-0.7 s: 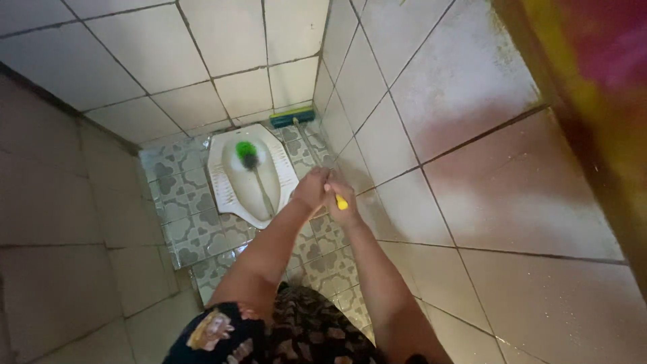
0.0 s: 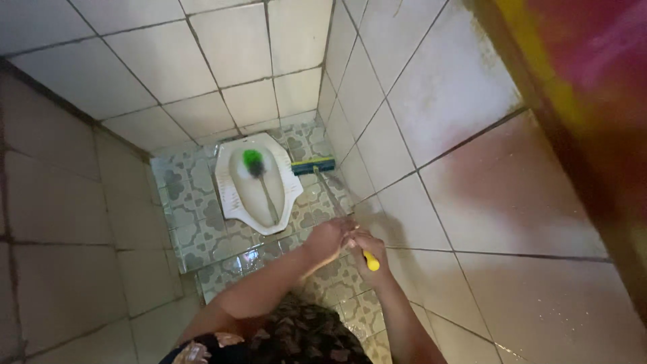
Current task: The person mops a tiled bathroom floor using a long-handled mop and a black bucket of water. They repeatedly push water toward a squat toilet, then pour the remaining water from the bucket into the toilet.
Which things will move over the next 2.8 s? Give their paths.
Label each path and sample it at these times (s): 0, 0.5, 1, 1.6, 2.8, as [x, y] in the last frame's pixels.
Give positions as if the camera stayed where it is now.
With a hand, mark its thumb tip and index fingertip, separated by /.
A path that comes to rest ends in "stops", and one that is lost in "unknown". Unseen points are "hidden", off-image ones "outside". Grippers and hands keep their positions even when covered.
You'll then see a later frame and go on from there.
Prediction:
long-handled mop with green head and yellow grip: [336, 203] [346, 223] [365, 252] [372, 271] [352, 268]
left hand: [355, 226]/[353, 227] [361, 244]/[366, 237] [382, 267]/[382, 268] [391, 289]/[393, 290] [376, 291]/[375, 294]
right hand: [351, 235]/[349, 242] [359, 263]/[353, 261] [390, 296]/[393, 305] [396, 325]/[388, 315] [385, 313]/[379, 311]

